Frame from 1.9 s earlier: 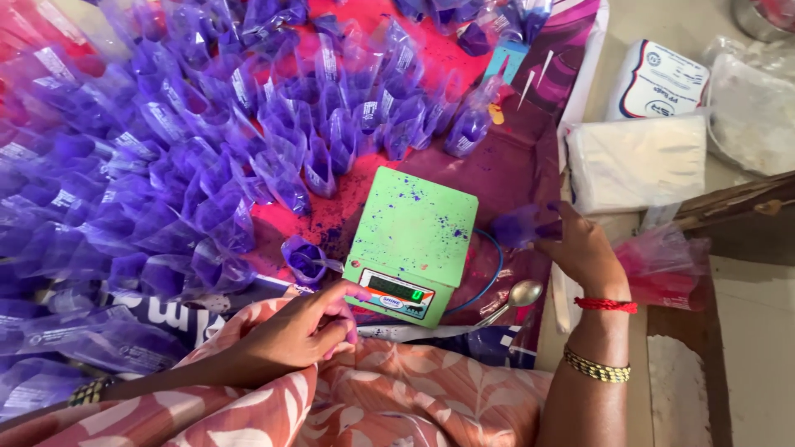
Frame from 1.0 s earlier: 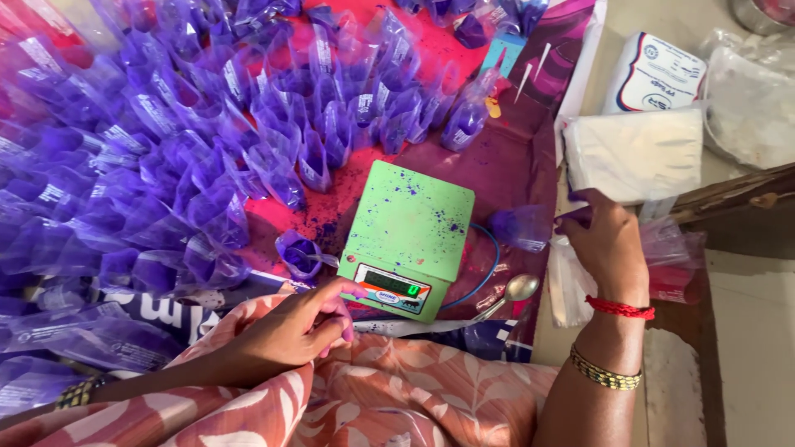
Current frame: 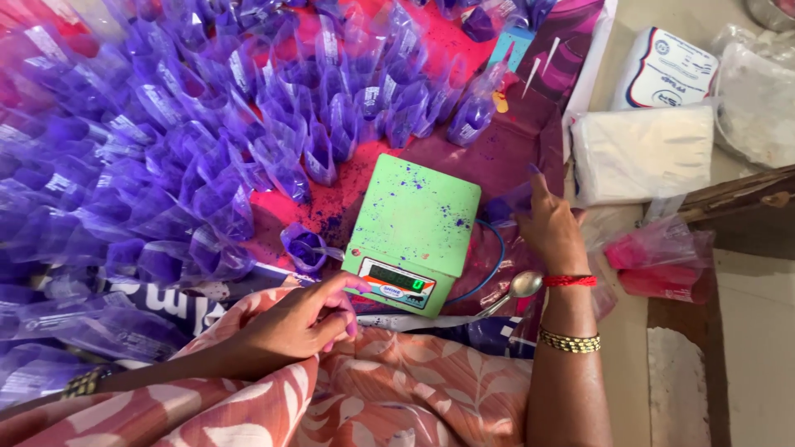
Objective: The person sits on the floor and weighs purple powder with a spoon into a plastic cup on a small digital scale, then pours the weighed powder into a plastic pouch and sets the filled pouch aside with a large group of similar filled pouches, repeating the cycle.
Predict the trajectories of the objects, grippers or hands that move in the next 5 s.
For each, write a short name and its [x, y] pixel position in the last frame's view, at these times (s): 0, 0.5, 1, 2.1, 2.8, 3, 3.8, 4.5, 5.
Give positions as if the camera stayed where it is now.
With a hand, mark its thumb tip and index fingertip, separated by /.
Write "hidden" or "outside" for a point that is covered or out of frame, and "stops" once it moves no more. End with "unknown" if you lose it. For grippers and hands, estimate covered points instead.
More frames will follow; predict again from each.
clear pouch of purple powder: [509, 205] [488, 191] [417, 185] stops
steel spoon: [329, 251] [329, 251] [329, 251] [329, 251] [333, 228] [346, 220] [336, 238] [345, 227] [443, 177]
left hand: [346, 321]/[365, 295] [341, 325]/[362, 297] [340, 324]/[361, 296] [341, 322]/[362, 296] [329, 315]/[331, 292] [334, 314]/[337, 293] [314, 287]/[301, 255] [315, 278]/[299, 248] [310, 288]/[298, 255]
right hand: [515, 213]/[536, 169] [513, 172]/[531, 128] [493, 158]/[518, 134] [495, 180]/[500, 166] [349, 225]/[349, 212] [373, 210]/[375, 203] [355, 248]/[350, 231] [378, 220]/[379, 213] [509, 184]/[506, 177]

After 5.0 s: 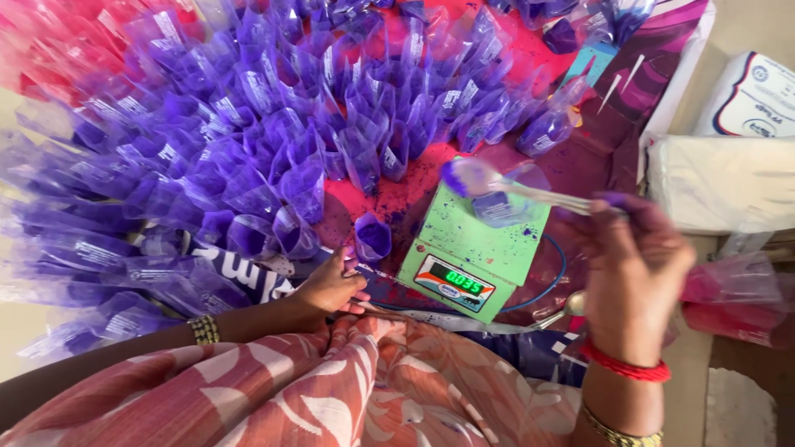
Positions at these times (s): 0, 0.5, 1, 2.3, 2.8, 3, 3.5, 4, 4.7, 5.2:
steel spoon: [528, 191] [602, 207] [616, 219] [394, 231] [396, 236] [409, 231] [518, 197] [607, 204] [533, 203] [394, 233]
right hand: [600, 206]/[597, 199] [675, 224]/[681, 217] [690, 235]/[698, 225] [419, 242]/[417, 227] [420, 237]/[420, 224] [443, 228]/[442, 220] [597, 216]/[594, 204] [677, 235]/[682, 228] [597, 232]/[605, 226] [409, 250]/[409, 242]

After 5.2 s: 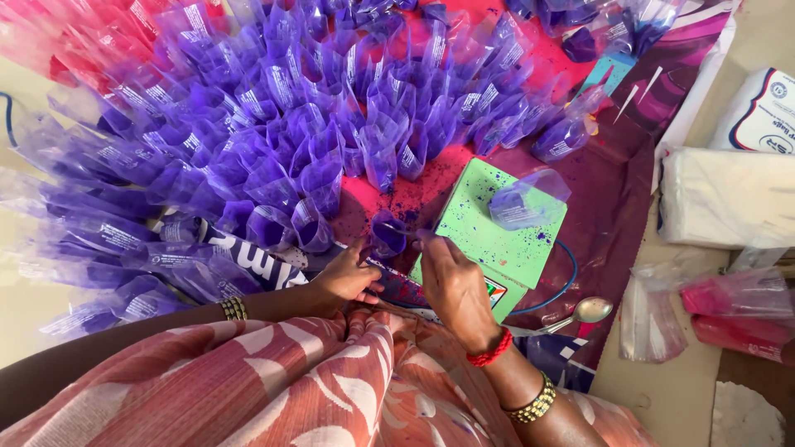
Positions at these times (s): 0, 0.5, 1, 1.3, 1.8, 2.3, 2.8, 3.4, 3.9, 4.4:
steel spoon: [414, 233] [433, 233] [574, 210] [623, 221] [598, 218] [622, 215] [616, 213] [582, 216] [411, 231] [407, 237]
right hand: [427, 251]/[428, 243] [472, 235]/[470, 225] [659, 234]/[660, 228] [714, 252]/[712, 248] [663, 241]/[665, 234] [699, 239]/[698, 231] [707, 243]/[707, 239] [671, 244]/[669, 238] [443, 247]/[442, 235] [523, 204]/[539, 186]

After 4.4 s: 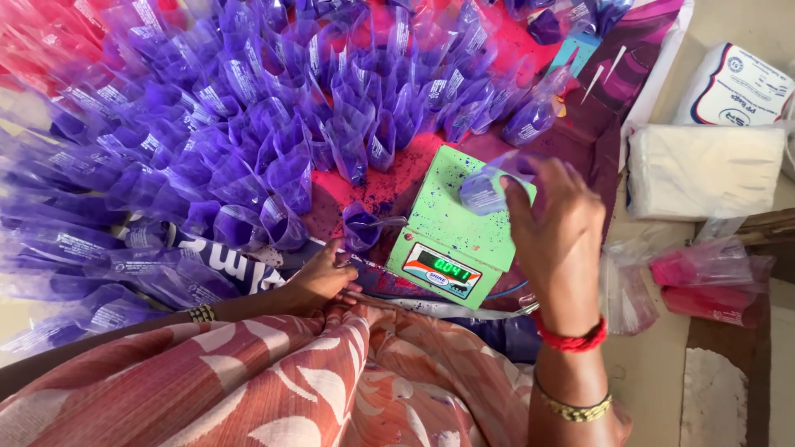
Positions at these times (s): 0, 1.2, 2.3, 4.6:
clear pouch of purple powder: [492, 185] [589, 179] [578, 129] [578, 129]
left hand: [356, 273]/[351, 243] [358, 371]/[367, 362] [373, 327]/[381, 313] [350, 323]/[381, 301]
right hand: [496, 184]/[511, 164] [603, 173]/[608, 170] [589, 209]/[597, 197] [702, 47]/[707, 28]

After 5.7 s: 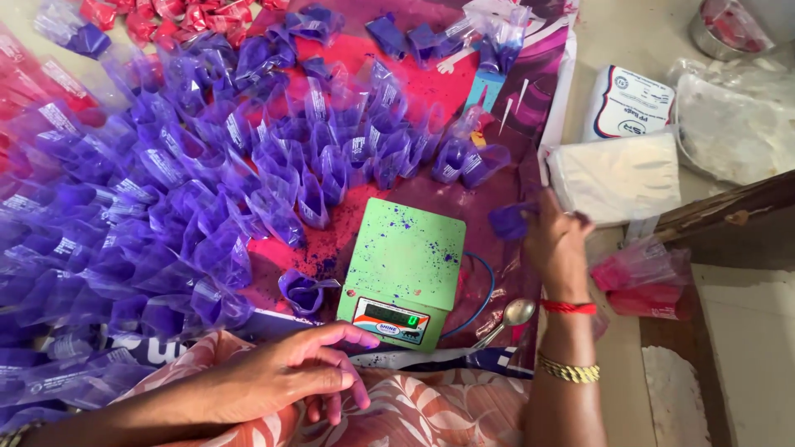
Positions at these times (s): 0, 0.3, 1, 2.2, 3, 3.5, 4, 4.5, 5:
steel spoon: [324, 284] [324, 284] [324, 284] [324, 284] [308, 272] [472, 212] [429, 226] [434, 229] [449, 225]
clear pouch of purple powder: [513, 220] [495, 221] [441, 226] [407, 235] stops
left hand: [346, 378]/[378, 349] [358, 378]/[385, 352] [358, 378]/[378, 360] [358, 385]/[378, 372] [358, 390]/[379, 377] [354, 392]/[375, 378] [360, 356]/[375, 336] [377, 288]/[373, 249] [382, 279]/[376, 235]
right hand: [527, 213]/[534, 203] [498, 230]/[511, 198] [463, 209]/[463, 185] [473, 193]/[475, 176] [336, 295]/[309, 274] [519, 198]/[522, 179] [449, 207]/[449, 190] [458, 211]/[464, 200] [479, 204]/[483, 201]

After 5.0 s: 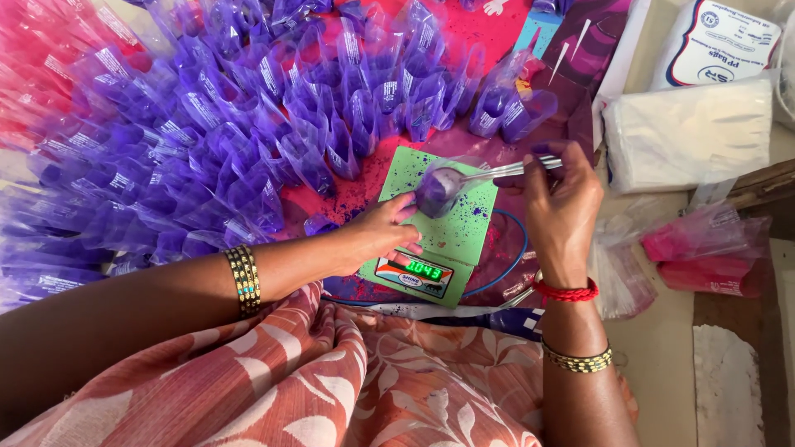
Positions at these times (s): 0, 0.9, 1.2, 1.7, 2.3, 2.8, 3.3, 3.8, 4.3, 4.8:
steel spoon: [489, 174] [503, 172] [406, 199] [351, 229] [408, 168] [519, 157] [460, 181] [459, 184] [516, 166] [532, 163]
left hand: [418, 235]/[415, 192] [390, 315]/[401, 304] [386, 321]/[398, 310] [385, 321]/[396, 310] [385, 325]/[398, 315] [386, 334]/[396, 324] [387, 329]/[401, 319] stops
right hand: [526, 156]/[531, 153] [568, 157]/[566, 155] [457, 186]/[456, 179] [389, 254]/[374, 240] [472, 168]/[469, 156] [574, 132]/[581, 126] [500, 163]/[508, 149] [492, 163]/[498, 149] [571, 147]/[572, 141] [588, 145]/[589, 141]

